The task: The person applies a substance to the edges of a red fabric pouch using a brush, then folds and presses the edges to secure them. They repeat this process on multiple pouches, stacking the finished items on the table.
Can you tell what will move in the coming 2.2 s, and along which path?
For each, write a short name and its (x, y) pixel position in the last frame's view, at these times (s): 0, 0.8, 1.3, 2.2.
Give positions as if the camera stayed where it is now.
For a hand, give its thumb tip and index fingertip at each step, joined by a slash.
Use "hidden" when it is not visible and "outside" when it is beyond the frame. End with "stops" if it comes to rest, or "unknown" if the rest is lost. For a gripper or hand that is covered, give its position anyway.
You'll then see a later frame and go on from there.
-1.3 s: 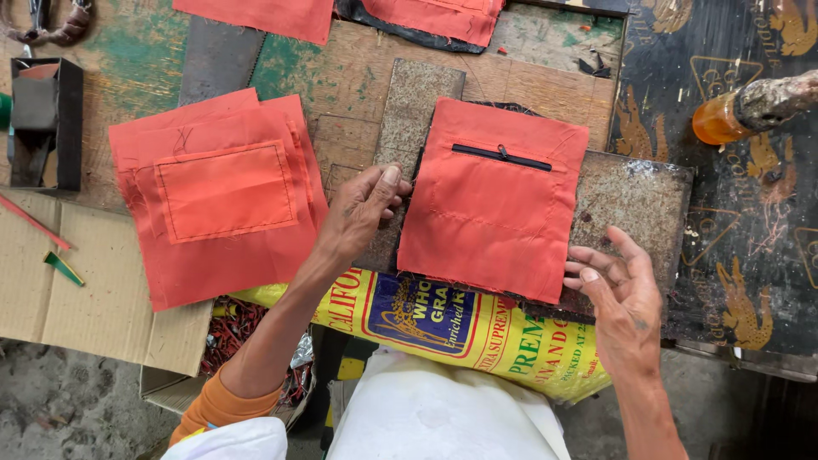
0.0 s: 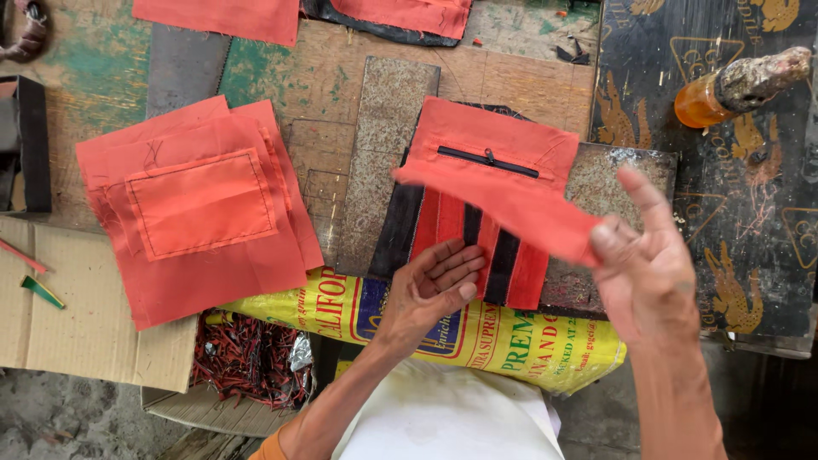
red fabric pouch with black zipper: (492, 194) (480, 198) (475, 184) (476, 185)
left hand: (469, 288)/(463, 244) (462, 288)/(470, 272) (459, 269)/(470, 274) (456, 265)/(472, 284)
right hand: (601, 240)/(621, 179) (591, 171)/(616, 131) (553, 119)/(568, 79) (553, 121)/(570, 80)

